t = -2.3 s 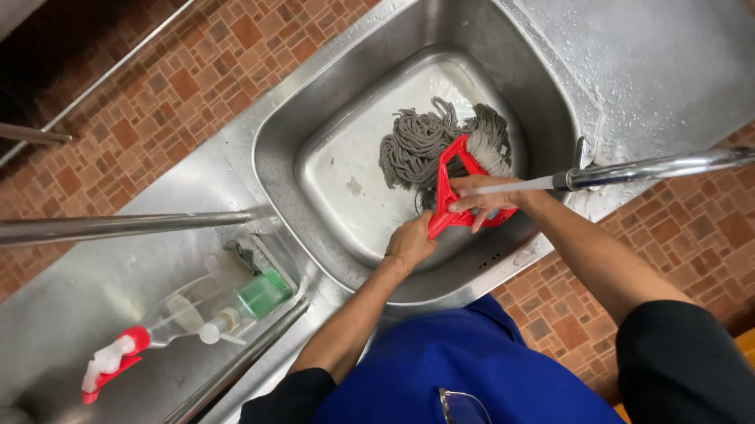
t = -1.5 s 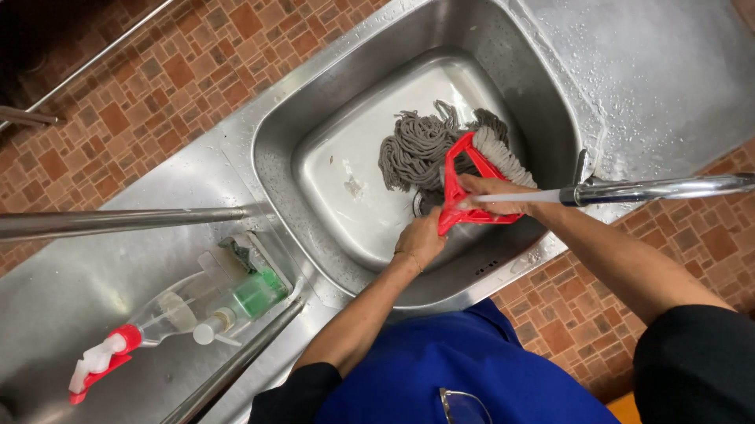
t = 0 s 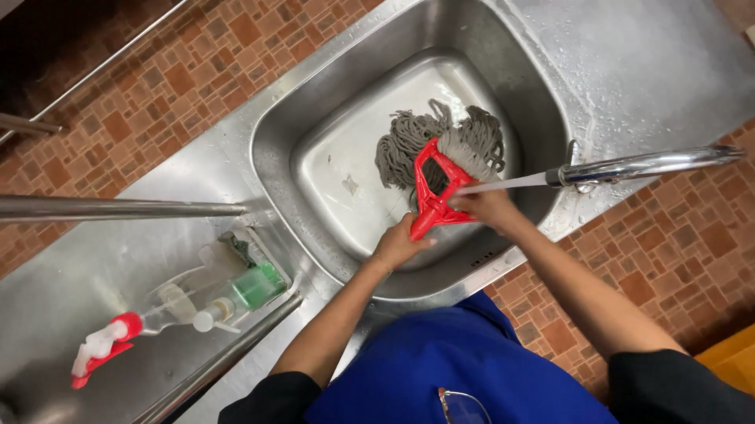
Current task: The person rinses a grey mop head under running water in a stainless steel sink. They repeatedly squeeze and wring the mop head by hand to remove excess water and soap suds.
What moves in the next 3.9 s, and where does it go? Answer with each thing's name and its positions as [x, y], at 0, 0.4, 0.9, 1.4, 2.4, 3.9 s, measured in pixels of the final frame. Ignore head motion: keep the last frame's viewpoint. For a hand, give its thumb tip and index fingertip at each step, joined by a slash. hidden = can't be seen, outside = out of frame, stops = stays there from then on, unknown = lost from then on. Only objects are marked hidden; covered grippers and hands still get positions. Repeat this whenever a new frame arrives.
left hand: [434, 243]/[418, 223] [435, 175]/[436, 178] [425, 214]/[415, 217] [426, 238]/[418, 230] [438, 246]/[432, 233] [485, 178]/[471, 185]
right hand: [450, 202]/[453, 195] [440, 190]/[429, 185] [454, 173]/[460, 164] [413, 193]/[432, 200] [424, 213]/[448, 203] [470, 146]/[479, 153]

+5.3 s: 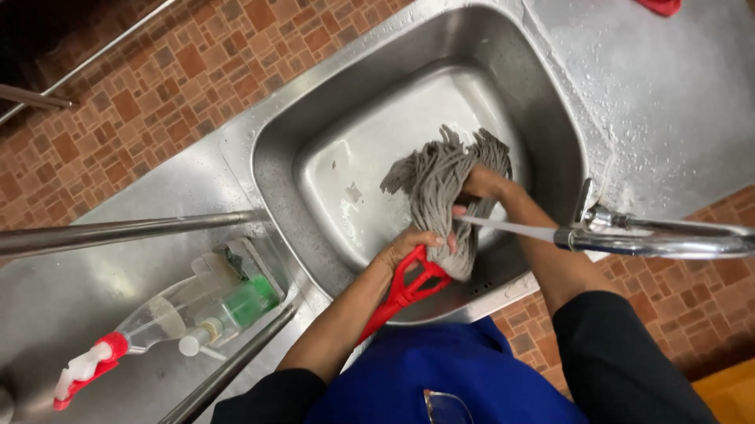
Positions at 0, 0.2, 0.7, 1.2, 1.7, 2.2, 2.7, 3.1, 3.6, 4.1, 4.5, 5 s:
grey string mop with red clamp: [441, 212] [435, 206] [429, 219] [425, 216] [429, 211] [436, 217] [441, 221] [448, 214] [451, 212] [454, 209] [468, 208] [447, 210]
left hand: [446, 239]/[457, 225] [430, 227]/[444, 204] [416, 202]/[423, 181] [426, 224]/[440, 209] [437, 252]/[450, 207] [441, 208]/[454, 207] [456, 213]/[472, 219] [460, 213]/[472, 222] [464, 218]/[479, 220] [461, 230]/[481, 225] [487, 251]/[493, 240] [486, 258]/[480, 248]
right hand: [452, 181]/[455, 178] [461, 167]/[463, 162] [474, 201]/[466, 191] [417, 204]/[407, 195] [447, 159]/[447, 160] [465, 204]/[470, 206] [465, 229]/[450, 221] [466, 213]/[463, 217] [470, 214]/[458, 211] [490, 197]/[426, 157] [470, 171]/[463, 182] [401, 202]/[417, 202]

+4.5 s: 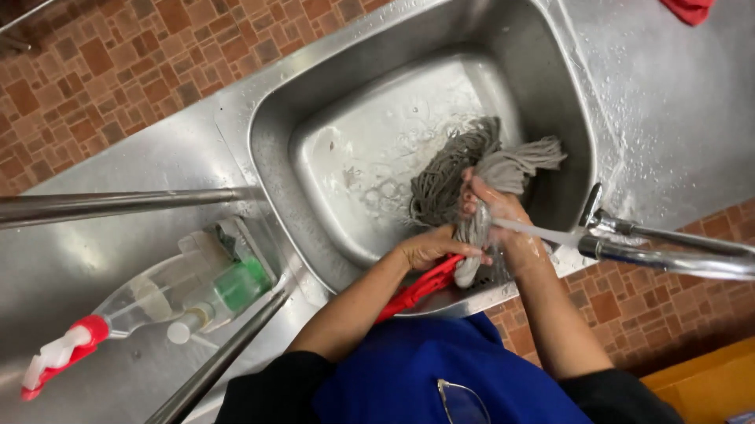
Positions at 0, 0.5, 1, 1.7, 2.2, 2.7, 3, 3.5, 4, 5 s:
grey string mop with red clamp: [470, 212] [444, 211] [442, 215] [436, 227] [430, 214] [433, 212] [436, 220] [440, 215] [419, 229] [437, 228]
left hand: [487, 258]/[492, 246] [480, 261]/[473, 251] [472, 276]/[477, 252] [437, 202]/[443, 208] [428, 210]/[433, 215] [452, 214]/[448, 217] [448, 219]/[445, 220] [422, 157]/[439, 168] [405, 201]/[421, 196] [443, 206]/[439, 214]
right hand: [473, 174]/[465, 185] [399, 199]/[415, 201] [423, 213]/[432, 199] [467, 193]/[459, 214] [463, 167]/[413, 144] [387, 180]/[412, 170] [379, 191]/[406, 171] [398, 214]/[419, 195] [412, 177]/[398, 186] [381, 183]/[403, 178]

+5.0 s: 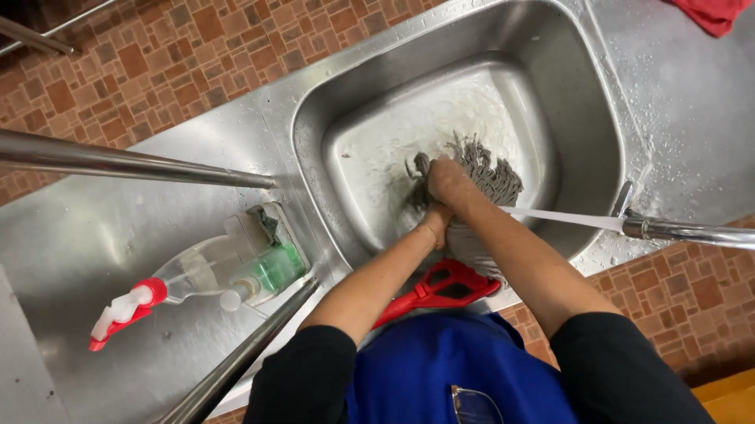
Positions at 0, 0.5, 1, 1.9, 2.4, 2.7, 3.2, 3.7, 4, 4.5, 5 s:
grey string mop with red clamp: [466, 224] [446, 231] [453, 225] [455, 234] [450, 231] [466, 238] [462, 249] [453, 243] [457, 244] [453, 244] [461, 246]
left hand: [474, 201]/[468, 210] [429, 191]/[432, 205] [444, 193]/[457, 212] [452, 218]/[447, 217] [475, 200]/[469, 205] [487, 216]/[488, 232] [483, 224]/[480, 233] [473, 245]/[486, 227] [483, 226]/[490, 230] [476, 228]/[479, 236] [461, 234]/[457, 233]
right hand: [413, 178]/[434, 174] [460, 180]/[456, 195] [448, 195]/[436, 211] [422, 175]/[428, 152] [475, 139]/[443, 151] [511, 194]/[498, 158] [457, 181]/[465, 190] [450, 165]/[446, 151] [509, 190]/[471, 180] [444, 198]/[454, 193] [427, 187]/[436, 204]

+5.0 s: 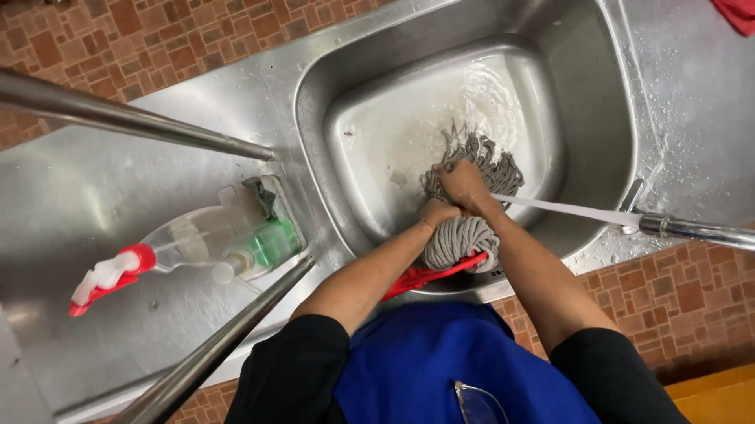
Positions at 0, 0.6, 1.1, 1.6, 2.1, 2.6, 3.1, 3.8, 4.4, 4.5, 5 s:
grey string mop with red clamp: [462, 231] [464, 240] [461, 243] [492, 221] [484, 208] [477, 206] [488, 218] [500, 223] [495, 217] [492, 216] [489, 218]
left hand: [463, 219]/[458, 218] [461, 223]/[434, 191] [439, 294]/[436, 276] [434, 340]/[435, 320] [425, 259]/[427, 274] [457, 171]/[440, 170] [455, 191]/[460, 204] [516, 196]/[491, 199] [481, 198]/[477, 192] [476, 198]/[472, 191] [467, 193]/[467, 195]
right hand: [433, 168]/[441, 186] [486, 166]/[465, 179] [470, 181]/[476, 217] [520, 130]/[481, 137] [501, 152]/[496, 153] [484, 186]/[485, 184] [476, 175]/[467, 192] [508, 173]/[511, 180] [514, 205]/[510, 201] [515, 194]/[508, 189] [508, 209]/[519, 188]

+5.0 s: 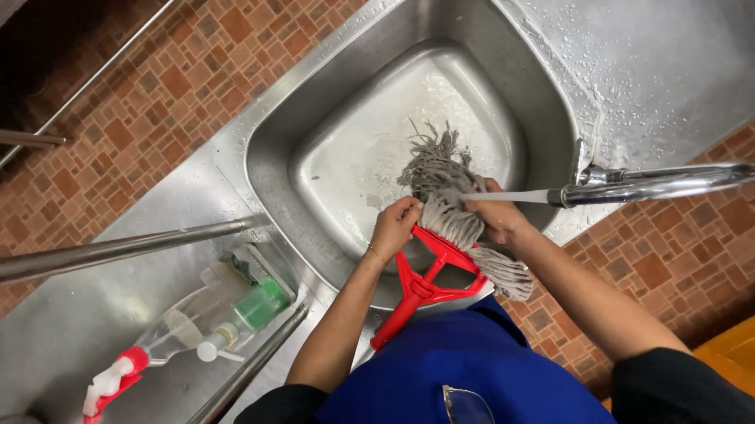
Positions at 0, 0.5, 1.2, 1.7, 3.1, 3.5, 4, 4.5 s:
grey string mop with red clamp: [451, 224] [453, 223] [451, 219] [449, 218] [442, 211] [454, 215] [451, 224] [451, 227]
left hand: [421, 208]/[423, 209] [456, 193]/[456, 199] [431, 204]/[431, 189] [435, 200]/[432, 184] [349, 204]/[378, 190] [421, 161]/[418, 160] [489, 188]/[463, 189] [482, 212]/[473, 203]
right hand: [465, 210]/[473, 186] [451, 200]/[474, 173] [473, 169]/[454, 177] [464, 176]/[455, 181] [474, 189]/[472, 182] [462, 181]/[464, 172] [446, 166]/[484, 167] [469, 170]/[474, 151]

